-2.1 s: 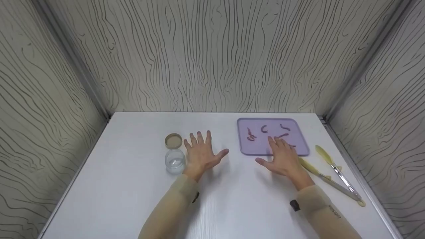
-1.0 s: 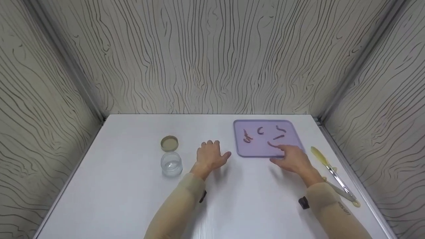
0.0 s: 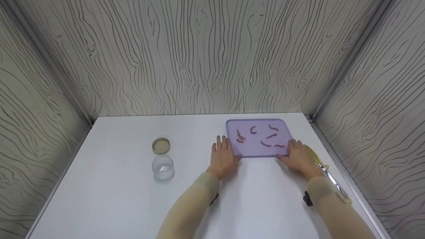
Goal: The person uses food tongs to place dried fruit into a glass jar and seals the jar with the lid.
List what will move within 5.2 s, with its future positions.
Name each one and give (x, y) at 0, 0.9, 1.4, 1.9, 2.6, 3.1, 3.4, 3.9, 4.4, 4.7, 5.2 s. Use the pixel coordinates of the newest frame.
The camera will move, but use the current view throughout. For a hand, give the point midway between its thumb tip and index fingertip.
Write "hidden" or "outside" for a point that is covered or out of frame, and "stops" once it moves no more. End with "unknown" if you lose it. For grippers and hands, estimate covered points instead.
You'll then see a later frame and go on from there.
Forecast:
purple plastic tray: (260, 137) (260, 138) (255, 136) (248, 136) (237, 136) (230, 137) stops
reddish dried fruit strip: (280, 146) (278, 146) (273, 145) (266, 144) (255, 145) (248, 145) stops
reddish dried fruit strip: (266, 144) (265, 144) (259, 143) (253, 143) (241, 143) (234, 144) stops
right hand: (288, 154) (292, 154) (288, 154) (281, 154) (269, 153) (262, 154) (260, 154) (259, 154) (262, 152) (267, 153) (277, 154)

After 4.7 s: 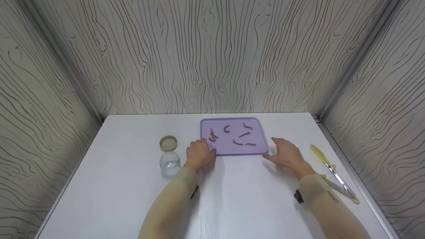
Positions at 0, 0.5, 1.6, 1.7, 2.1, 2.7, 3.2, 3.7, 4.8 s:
yellow-tipped metal food tongs: (328, 171) (328, 171) (328, 171) (328, 171) (328, 171) (328, 171) (312, 164) stops
left hand: (215, 153) (215, 152) (203, 149) (201, 150) (193, 152) (179, 159) (176, 166) stops
right hand: (273, 152) (283, 153) (310, 163) (312, 165) (320, 168) (324, 173) (325, 175) (325, 175) (325, 171)

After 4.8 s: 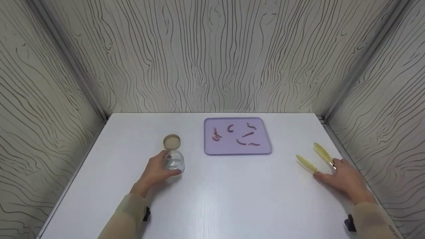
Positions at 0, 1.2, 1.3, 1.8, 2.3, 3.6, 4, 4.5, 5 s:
small glass jar: (174, 163) (181, 161) (183, 161) (188, 159) (194, 158) (201, 157) stops
yellow-tipped metal food tongs: (323, 167) (309, 160) (307, 159) (298, 156) (292, 153) (283, 148) stops
left hand: (181, 166) (188, 165) (189, 164) (194, 164) (200, 163) (208, 162) stops
right hand: (330, 172) (311, 165) (309, 165) (297, 161) (291, 157) (282, 152) stops

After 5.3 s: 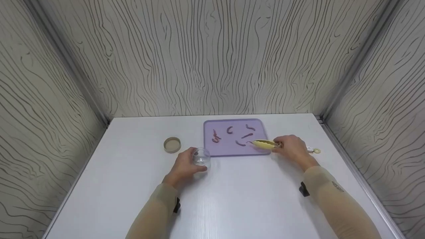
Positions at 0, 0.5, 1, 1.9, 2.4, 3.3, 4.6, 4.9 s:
yellow-tipped metal food tongs: (278, 145) (271, 143) (264, 143) (251, 146) (240, 148) (228, 152) (235, 145) (240, 145)
reddish dried fruit strip: (250, 141) (243, 140) (236, 140) (222, 142) (210, 146) (200, 153) hidden hidden
right hand: (278, 151) (272, 149) (265, 149) (251, 154) (240, 156) (228, 160) (235, 153) (241, 152)

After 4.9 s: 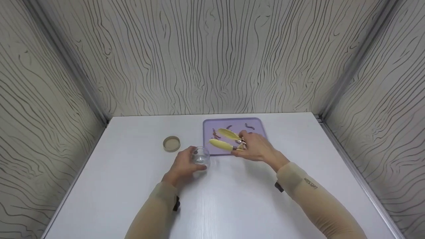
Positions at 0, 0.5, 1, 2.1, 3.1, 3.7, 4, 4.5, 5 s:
yellow-tipped metal food tongs: (239, 144) (248, 144) (256, 145) (263, 147) (263, 148) (264, 147) (262, 146) (260, 145) (255, 144)
reddish dried fruit strip: (239, 143) (239, 143) (239, 143) (239, 143) (239, 142) (239, 141) (237, 141) (233, 140) (228, 139)
right hand: (240, 151) (249, 150) (258, 152) (266, 155) (267, 155) (266, 154) (266, 154) (263, 152) (258, 151)

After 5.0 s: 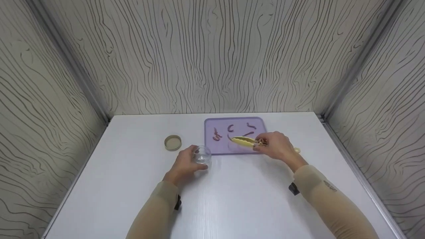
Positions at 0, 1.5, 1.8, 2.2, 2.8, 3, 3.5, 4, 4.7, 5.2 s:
yellow-tipped metal food tongs: (257, 143) (239, 146) (236, 148) (232, 151) (230, 152) (230, 152) (235, 148) (242, 146) (259, 142) (264, 142)
reddish dried fruit strip: (230, 138) (209, 144) (205, 146) (202, 149) (201, 152) (201, 157) stops
right hand: (260, 151) (243, 154) (239, 156) (235, 158) (233, 160) (233, 159) (239, 157) (245, 154) (262, 151) (267, 149)

